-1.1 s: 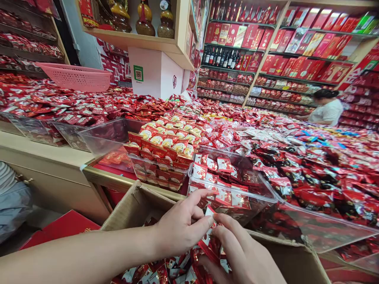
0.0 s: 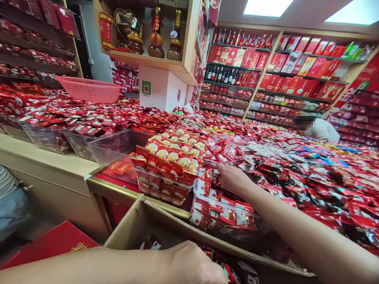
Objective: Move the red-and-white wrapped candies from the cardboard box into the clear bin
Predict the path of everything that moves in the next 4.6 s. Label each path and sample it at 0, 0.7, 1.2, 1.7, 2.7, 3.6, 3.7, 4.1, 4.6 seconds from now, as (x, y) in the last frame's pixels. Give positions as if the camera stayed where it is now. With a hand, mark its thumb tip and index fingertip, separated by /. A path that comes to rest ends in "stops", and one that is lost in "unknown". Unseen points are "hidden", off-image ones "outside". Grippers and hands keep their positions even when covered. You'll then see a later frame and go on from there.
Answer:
small stack of red-and-white wrapped candies: hidden hidden hidden (235, 245) (228, 240) (225, 243) (225, 243) (225, 243) (223, 240)
left hand: outside outside outside (227, 229)/(223, 230) (229, 230)/(227, 213) (223, 220)/(224, 212) (223, 221)/(224, 213) (219, 214)/(224, 212) (227, 233)/(226, 214)
right hand: (221, 174)/(219, 173) (220, 190)/(218, 192) outside (239, 258)/(234, 267) (238, 244)/(235, 265) (231, 252)/(231, 274) (231, 252)/(231, 274) (232, 250)/(231, 272) (228, 254)/(230, 272)

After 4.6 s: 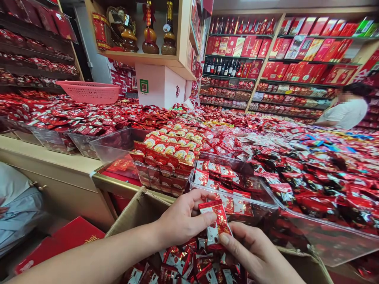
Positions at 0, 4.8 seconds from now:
left hand: (218, 217)/(219, 200) (218, 217)/(213, 223)
right hand: (219, 235)/(223, 252) (220, 233)/(216, 237)

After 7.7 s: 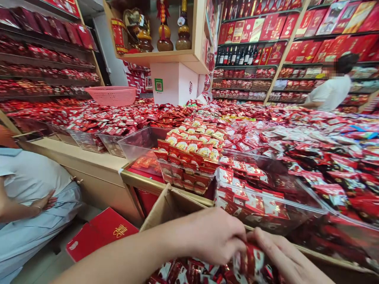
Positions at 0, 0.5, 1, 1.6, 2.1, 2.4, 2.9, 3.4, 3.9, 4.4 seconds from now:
small stack of red-and-white wrapped candies: (249, 262) (255, 226) (265, 240) (258, 234) (250, 222) (247, 224) (245, 226) (249, 222) (246, 224) (253, 224)
left hand: (245, 254)/(244, 260) (257, 226)/(258, 218) (264, 224)/(260, 210) (261, 243)/(264, 201) (260, 217)/(253, 205) (246, 196)/(239, 205) (244, 197)/(237, 206) (235, 186)/(244, 205) (240, 195)/(240, 210) (240, 193)/(243, 212)
right hand: (259, 232)/(254, 251) (258, 235)/(243, 230) (274, 242)/(261, 221) (274, 221)/(270, 220) (264, 249)/(258, 236) (279, 248)/(255, 240) (273, 246)/(253, 242) (276, 245)/(264, 244) (271, 250)/(257, 243) (282, 245)/(274, 245)

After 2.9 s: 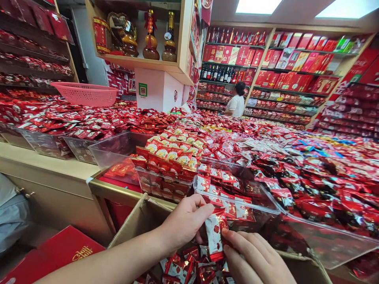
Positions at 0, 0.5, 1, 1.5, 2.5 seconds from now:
small stack of red-and-white wrapped candies: (217, 234) (220, 229) (218, 231) (224, 231) (234, 176)
left hand: (216, 205)/(210, 215) (209, 195)/(217, 213) (213, 203)/(214, 218) (213, 201)/(216, 219) (224, 244)/(226, 255)
right hand: (238, 251)/(223, 250) (242, 249)/(232, 250) (238, 255)/(226, 250) (246, 249)/(240, 250) (237, 176)/(237, 182)

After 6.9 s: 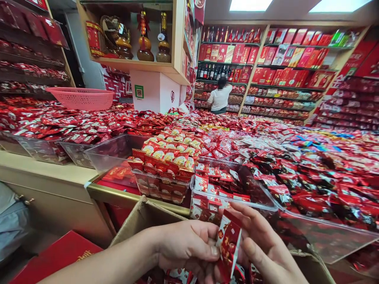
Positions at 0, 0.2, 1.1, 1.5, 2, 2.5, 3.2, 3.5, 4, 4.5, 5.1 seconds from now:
small stack of red-and-white wrapped candies: (229, 245) (233, 252) (226, 247) (224, 251) (227, 277) outside outside (253, 276) (234, 272) (250, 272) (223, 278)
left hand: (228, 261)/(232, 258) (232, 279)/(241, 276) (236, 258)/(234, 266) (230, 270)/(232, 274) outside outside outside/(209, 271) outside/(208, 272) (228, 259)/(226, 276) (199, 264)/(194, 260) outside/(219, 276)
right hand: (243, 241)/(232, 210) (241, 244)/(231, 215) (230, 243)/(228, 229) (230, 260)/(229, 238) outside/(224, 281) outside outside outside (243, 268)/(247, 278) outside outside/(222, 262)

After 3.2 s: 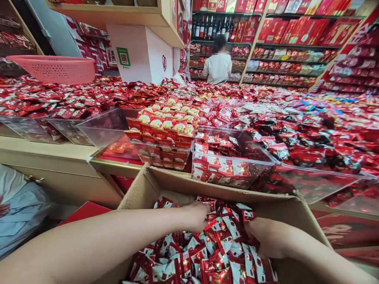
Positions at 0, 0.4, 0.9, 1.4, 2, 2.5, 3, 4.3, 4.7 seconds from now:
small stack of red-and-white wrapped candies: (249, 222) (243, 215) (228, 212) (241, 214) (219, 218) (226, 225) (226, 223) (237, 138) (225, 155)
left hand: (207, 225)/(208, 217) (208, 228)/(206, 217) (224, 205)/(221, 216) (198, 213)/(194, 211) (217, 227)/(216, 218) (189, 220)/(189, 212) (193, 238)/(197, 224) (225, 184)/(225, 185) (213, 217)/(217, 218)
right hand: (265, 249)/(255, 246) (247, 231)/(244, 229) (236, 209)/(239, 216) (245, 227)/(237, 230) (227, 225)/(219, 208) (234, 227)/(235, 230) (234, 226)/(236, 228) (243, 141)/(245, 137) (236, 160)/(230, 161)

